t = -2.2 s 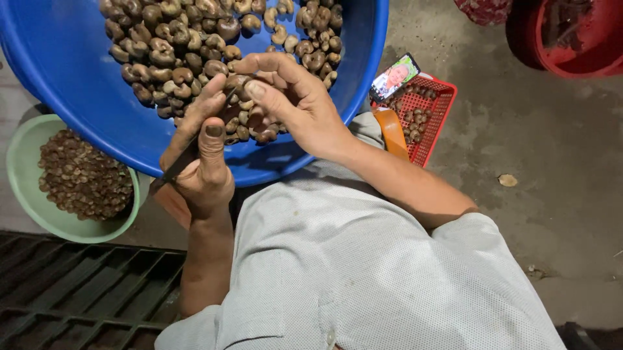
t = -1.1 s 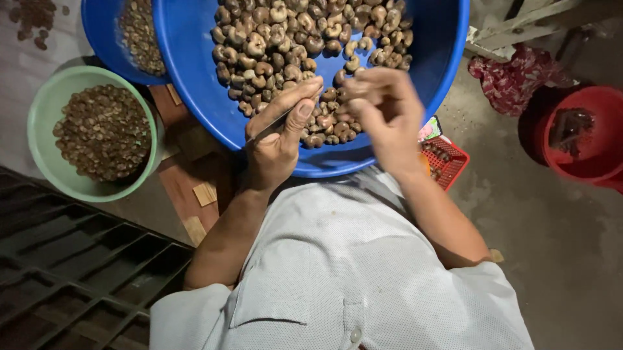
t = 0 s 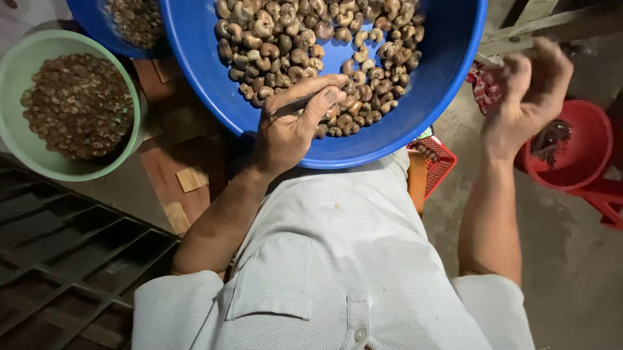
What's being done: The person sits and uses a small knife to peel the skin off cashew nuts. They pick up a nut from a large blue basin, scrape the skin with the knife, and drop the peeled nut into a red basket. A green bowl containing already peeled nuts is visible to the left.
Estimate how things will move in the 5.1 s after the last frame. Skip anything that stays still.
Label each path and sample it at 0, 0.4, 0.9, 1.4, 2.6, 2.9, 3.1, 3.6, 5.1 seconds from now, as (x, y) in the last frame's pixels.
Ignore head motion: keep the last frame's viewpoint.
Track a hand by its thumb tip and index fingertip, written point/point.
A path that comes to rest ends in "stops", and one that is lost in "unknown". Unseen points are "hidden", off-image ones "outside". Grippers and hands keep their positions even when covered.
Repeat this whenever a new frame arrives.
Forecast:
small knife: (295, 105) (259, 84) (251, 84) (237, 81) (299, 106) (292, 111) (289, 114) (276, 109) (286, 113)
cashew nut: hidden hidden hidden (322, 61) (351, 75) (347, 76) (348, 74) (341, 80) (341, 81)
left hand: (332, 93)/(344, 79) (294, 68)/(306, 54) (283, 66)/(296, 61) (269, 57)/(279, 40) (333, 93)/(343, 70) (331, 96)/(340, 71) (327, 98)/(340, 72) (318, 92)/(328, 73) (326, 97)/(338, 76)
right hand: (517, 63)/(528, 49) (338, 88)/(329, 71) (330, 95)/(336, 76) (327, 72)/(329, 61) (350, 85)/(341, 62) (356, 86)/(340, 55) (352, 90)/(340, 56) (350, 91)/(334, 62) (345, 91)/(340, 68)

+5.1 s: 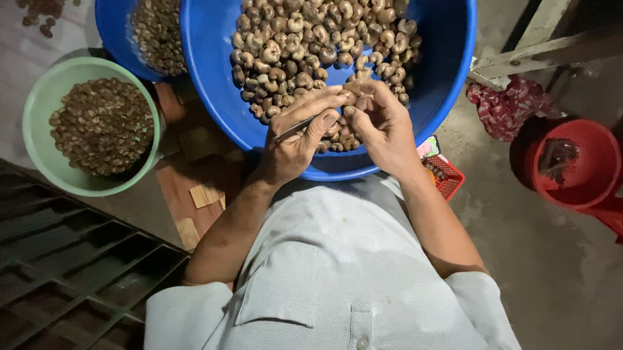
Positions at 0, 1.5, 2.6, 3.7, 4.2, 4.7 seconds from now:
small knife: (297, 127) (299, 129) (297, 122) (296, 120) (290, 121) (283, 121)
cashew nut: (348, 98) (350, 101) (486, 95) hidden hidden hidden
left hand: (334, 112)/(344, 94) (337, 116)/(347, 102) (328, 109)/(337, 98) (331, 104)/(339, 94) (319, 103)/(330, 90) (312, 102)/(322, 86)
right hand: (352, 108)/(347, 87) (350, 114)/(350, 86) (471, 103)/(491, 98) (507, 63)/(509, 77) (352, 80)/(361, 68) (352, 84)/(352, 85)

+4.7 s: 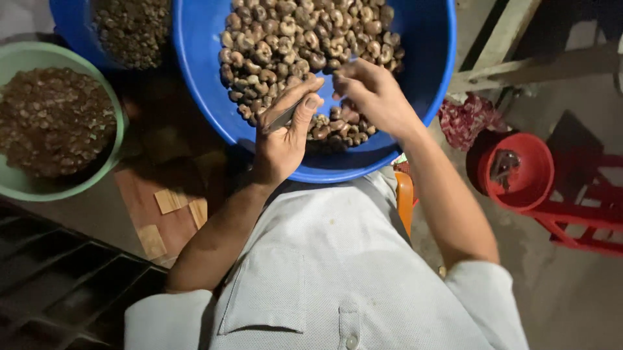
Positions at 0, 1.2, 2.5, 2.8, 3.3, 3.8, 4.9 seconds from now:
small knife: (282, 118) (301, 128) (300, 129) (301, 129) (303, 131) (303, 133) (310, 136)
left hand: (314, 100)/(322, 84) (337, 117)/(349, 104) (337, 115)/(348, 101) (337, 116)/(348, 100) (337, 118)/(349, 98) (338, 124)/(350, 106) (344, 130)/(355, 113)
right hand: (344, 85)/(343, 86) (353, 114)/(350, 82) (347, 118)/(351, 91) (352, 112)/(352, 91) (356, 109)/(352, 89) (355, 115)/(356, 95) (351, 117)/(356, 103)

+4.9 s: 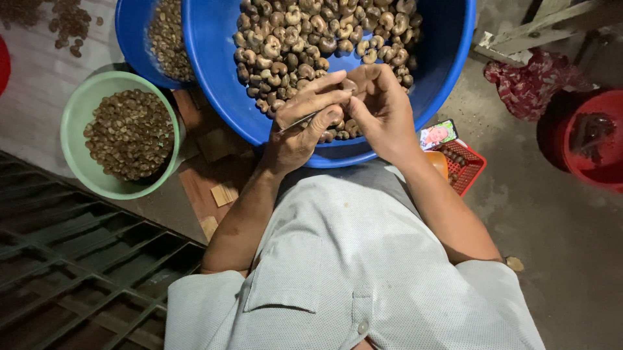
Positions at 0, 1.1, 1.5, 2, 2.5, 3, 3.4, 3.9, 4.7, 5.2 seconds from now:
left hand: (335, 110)/(347, 92) (337, 97)/(346, 89) (336, 96)/(347, 86) (329, 97)/(337, 85) (319, 97)/(329, 84) (332, 105)/(345, 91) (337, 108)/(350, 92) (336, 106)/(345, 88) stops
right hand: (346, 96)/(350, 81) (464, 146)/(470, 153) (446, 153)/(453, 159) (430, 50)/(412, 18) (369, 72)/(381, 59) (353, 102)/(348, 76) (355, 103)/(348, 76) (357, 103)/(350, 77) (346, 104)/(348, 78) (344, 107)/(350, 84)

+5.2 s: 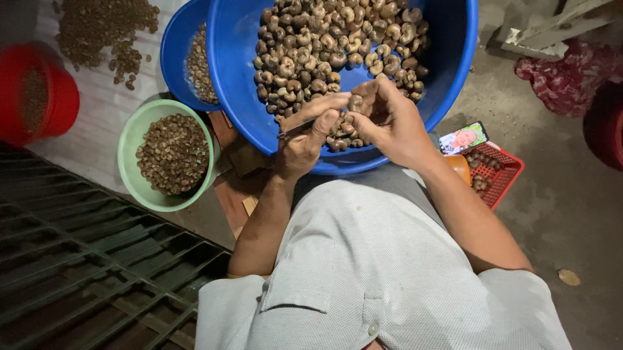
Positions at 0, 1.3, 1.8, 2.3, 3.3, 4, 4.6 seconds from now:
small knife: (302, 127) (299, 127) (303, 130) (305, 132) (318, 129) (292, 127) (293, 130)
left hand: (334, 109)/(344, 96) (329, 110)/(340, 97) (335, 117)/(346, 102) (336, 120)/(349, 105) (347, 111)/(353, 103) (316, 107)/(331, 95) (313, 109)/(325, 91)
right hand: (349, 115)/(354, 92) (353, 113)/(348, 87) (361, 110)/(346, 84) (357, 114)/(345, 89) (493, 141)/(492, 146) (535, 43)/(532, 39) (367, 111)/(352, 96)

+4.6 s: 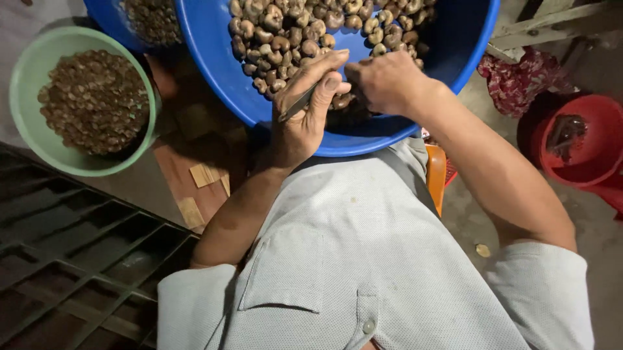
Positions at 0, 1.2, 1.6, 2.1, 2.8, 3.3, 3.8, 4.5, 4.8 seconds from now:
small knife: (298, 102) (311, 106) (309, 105) (309, 103) (308, 104) (304, 104) (304, 103) (310, 105) (309, 104)
left hand: (331, 80)/(344, 58) (353, 91)/(368, 71) (352, 90)/(366, 74) (350, 89)/(367, 73) (349, 93)/(366, 77) (348, 92)/(363, 75) (345, 89)/(361, 72) (353, 93)/(367, 77) (353, 91)/(365, 73)
right hand: (362, 87)/(348, 66) (371, 81)/(379, 70) (366, 88)/(379, 75) (363, 91)/(380, 79) (375, 84)/(386, 66) (379, 82)/(379, 61) (377, 79)/(379, 61) (382, 73)/(381, 61) (378, 76)/(373, 58)

